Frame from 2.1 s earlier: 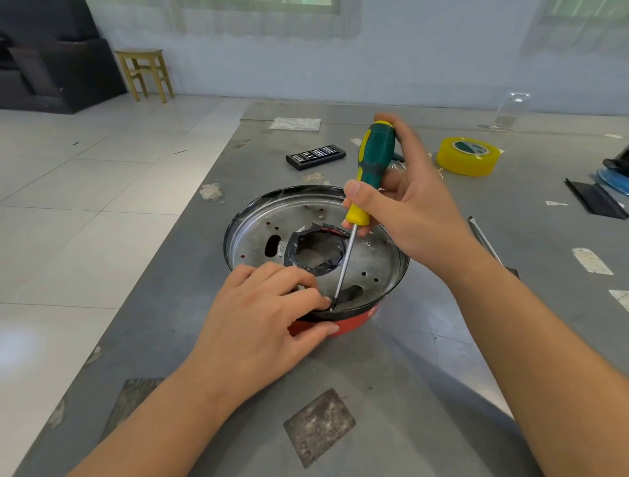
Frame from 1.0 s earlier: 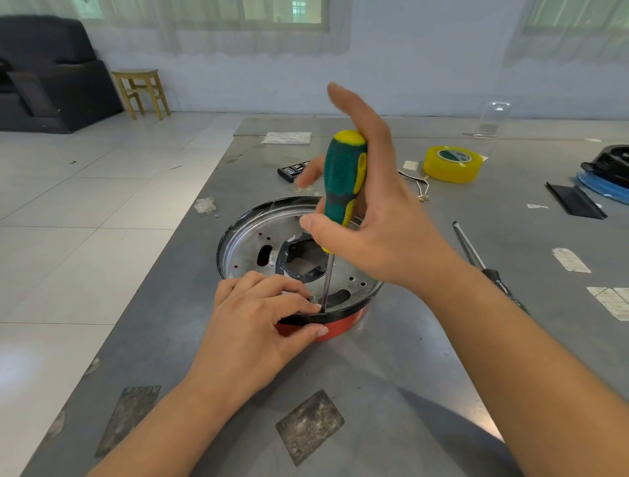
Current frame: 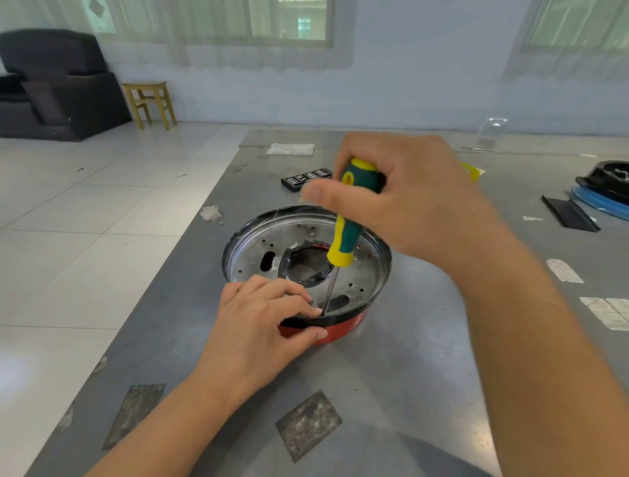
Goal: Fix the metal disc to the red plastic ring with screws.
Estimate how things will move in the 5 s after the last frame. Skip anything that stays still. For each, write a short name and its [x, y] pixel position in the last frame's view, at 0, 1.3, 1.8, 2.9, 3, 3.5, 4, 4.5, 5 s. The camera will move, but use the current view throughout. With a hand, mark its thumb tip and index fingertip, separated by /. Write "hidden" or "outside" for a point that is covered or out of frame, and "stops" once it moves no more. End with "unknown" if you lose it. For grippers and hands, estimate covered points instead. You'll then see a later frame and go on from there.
green and yellow screwdriver: [349, 224] [333, 225] [329, 237] [329, 247] [336, 247] [324, 258] [323, 242] [334, 239] [339, 210]
right hand: [313, 180]/[339, 191] [319, 155]/[296, 161] [318, 179]/[281, 145] [308, 192]/[299, 180] [302, 180]/[328, 191] [290, 186]/[330, 190] [310, 181]/[293, 174] [305, 175]/[326, 178] [322, 179]/[334, 144]

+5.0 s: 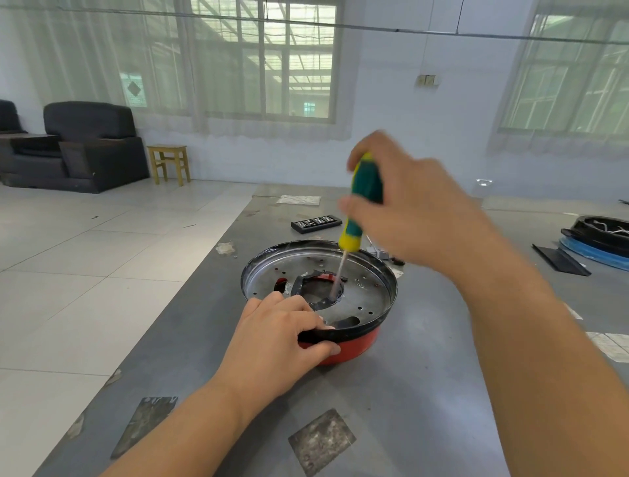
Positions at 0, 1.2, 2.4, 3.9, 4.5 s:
metal disc with red plastic ring: [319, 293] [315, 292] [335, 241] [310, 235] [306, 235]
green and yellow screwdriver: [357, 216] [439, 312] [439, 320] stops
left hand: [343, 339]/[334, 326] [327, 341]/[329, 333] [323, 306]/[296, 276] [281, 270]/[282, 266] [279, 271]/[276, 267]
right hand: [342, 195]/[352, 169] [408, 297]/[408, 304] [351, 301]/[353, 285] [338, 304]/[329, 302] [338, 304]/[329, 329]

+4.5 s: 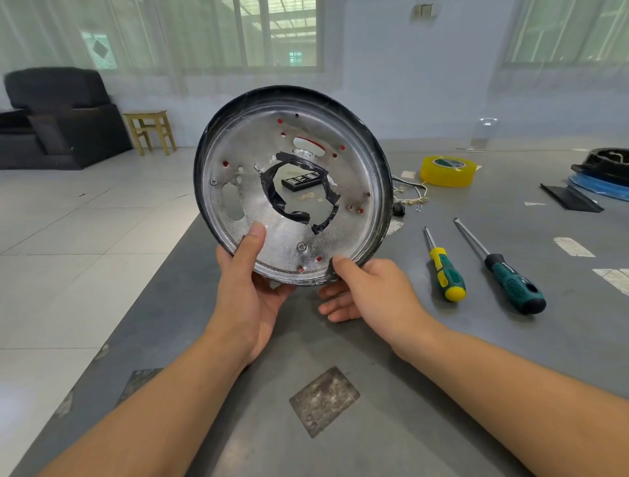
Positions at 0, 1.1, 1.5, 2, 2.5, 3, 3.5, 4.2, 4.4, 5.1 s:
metal disc with red plastic ring: [294, 187] [293, 184] [293, 184] [294, 186] [292, 189] [284, 187] [290, 174] [287, 178] [274, 176] [285, 175]
left hand: [265, 228]/[265, 226] [272, 246]/[276, 230] [274, 252]/[286, 235] [272, 262]/[274, 245] [277, 252]/[267, 234] [271, 246]/[255, 224] [287, 236]/[287, 221] [290, 236]/[285, 225] [282, 235]/[273, 225] [286, 233]/[270, 217]
right hand: [334, 260]/[326, 287] [332, 260]/[320, 285] [331, 261]/[320, 284] [332, 260]/[322, 286] [341, 261]/[330, 277] [321, 251]/[317, 251] [324, 228]/[324, 223] [322, 230]/[321, 228] [325, 205]/[325, 233] [423, 210]/[427, 212]

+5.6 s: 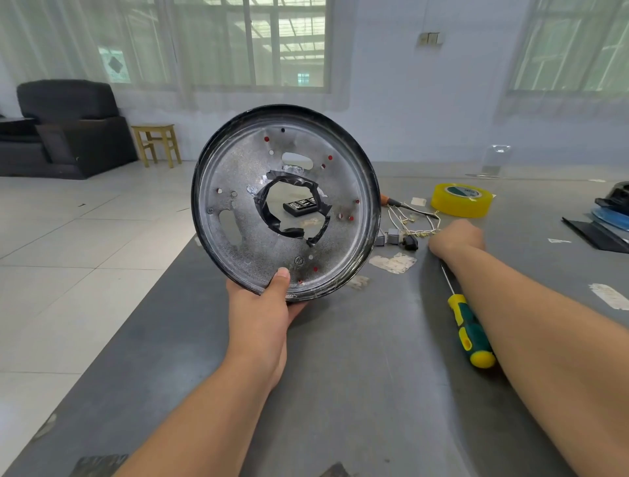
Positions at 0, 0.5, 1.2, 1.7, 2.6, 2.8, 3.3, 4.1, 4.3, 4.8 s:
metal disc with red plastic ring: [286, 204] [291, 204] [301, 206] [317, 212] [332, 217] [337, 218] [337, 218] [307, 213] [302, 212] [249, 205]
green and yellow screwdriver: [467, 322] [467, 322] [467, 322] [467, 322] [467, 322] [467, 322] [467, 322] [466, 310] [465, 308] [405, 288]
small metal screw: hidden [425, 234] [319, 283] [314, 292] [317, 295] [319, 295] [320, 297] [306, 290] [304, 290] [267, 278]
left hand: [284, 270]/[266, 251] [286, 270]/[264, 253] [291, 273]/[268, 262] [296, 274]/[273, 261] [302, 276]/[280, 260] [304, 278]/[284, 258] [304, 279]/[284, 257] [289, 272]/[263, 260] [287, 274]/[260, 263] [253, 270]/[230, 254]
right hand: [439, 243]/[447, 242] [434, 233]/[435, 241] [322, 286]/[322, 282] [319, 293]/[314, 287] [319, 297]/[323, 293] [320, 297]/[324, 294] [321, 301]/[325, 298] [413, 302]/[415, 267] [438, 307]/[447, 300] [402, 279]/[389, 255]

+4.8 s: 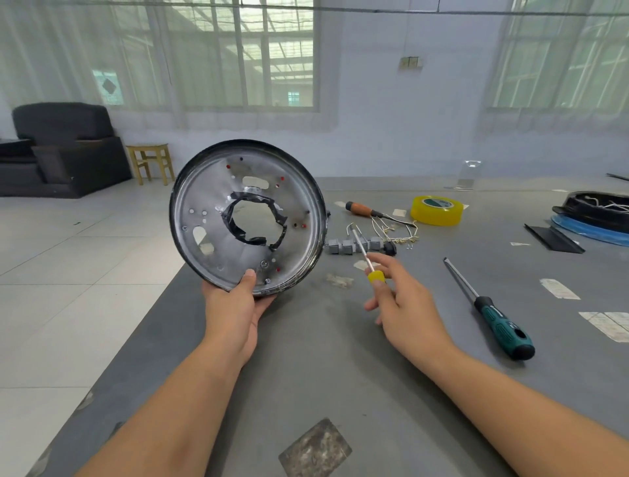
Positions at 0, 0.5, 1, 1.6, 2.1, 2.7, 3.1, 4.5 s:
metal disc with red plastic ring: [249, 218] [253, 215] [256, 213] [265, 211] [281, 213] [284, 213] stops
green and yellow screwdriver: [379, 282] [329, 320] [328, 321] [329, 322] [340, 327] [338, 333] [340, 334] [349, 333]
small metal screw: [265, 280] [269, 278] [269, 278] [271, 278] [276, 281] stops
left hand: [253, 273]/[233, 260] [255, 272]/[235, 263] [256, 271]/[236, 263] [257, 269]/[236, 257] [261, 267]/[233, 248] [264, 265]/[234, 248] stops
right hand: [377, 276]/[366, 256] [323, 315]/[321, 314] [322, 315]/[320, 317] [322, 315]/[321, 316] [313, 313]/[318, 326] [303, 325]/[313, 336] [305, 319]/[313, 337] [314, 309]/[324, 329]

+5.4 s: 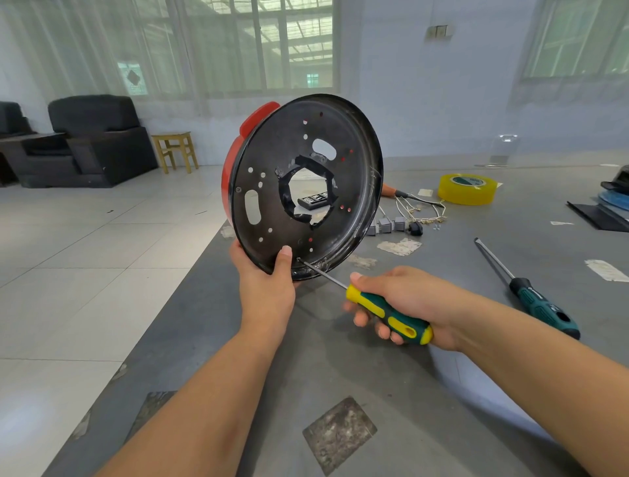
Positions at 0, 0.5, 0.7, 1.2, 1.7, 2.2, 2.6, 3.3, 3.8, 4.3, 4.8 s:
metal disc with red plastic ring: [305, 189] [306, 192] [292, 193] [274, 199] [291, 202] [293, 203] [290, 203] [287, 203] [288, 203] [277, 202] [268, 193]
green and yellow screwdriver: [374, 306] [375, 301] [368, 296] [361, 247] [360, 248] [362, 245] [357, 247] [352, 252] [354, 255] [376, 240] [401, 264]
small metal screw: [300, 260] [298, 261] [294, 263] [286, 263] [292, 267] [294, 268] [292, 267] [291, 268] [292, 269] [285, 268] [285, 262]
left hand: [286, 247]/[253, 229] [282, 250]/[251, 231] [276, 250]/[249, 235] [269, 254]/[243, 248] [276, 253]/[253, 248] [275, 254]/[254, 249] [275, 255]/[252, 249] [273, 256]/[250, 250] [276, 255]/[252, 249] [269, 255]/[244, 250] [264, 250]/[243, 246]
right hand: [348, 277]/[351, 309] [355, 281]/[356, 299] [359, 279]/[353, 274] [382, 220]/[381, 207] [373, 229]/[379, 230] [380, 232]/[383, 222] [375, 240]/[374, 222] [365, 252]/[370, 234] [365, 249]/[380, 239] [401, 224]/[404, 221] [411, 276]/[416, 258]

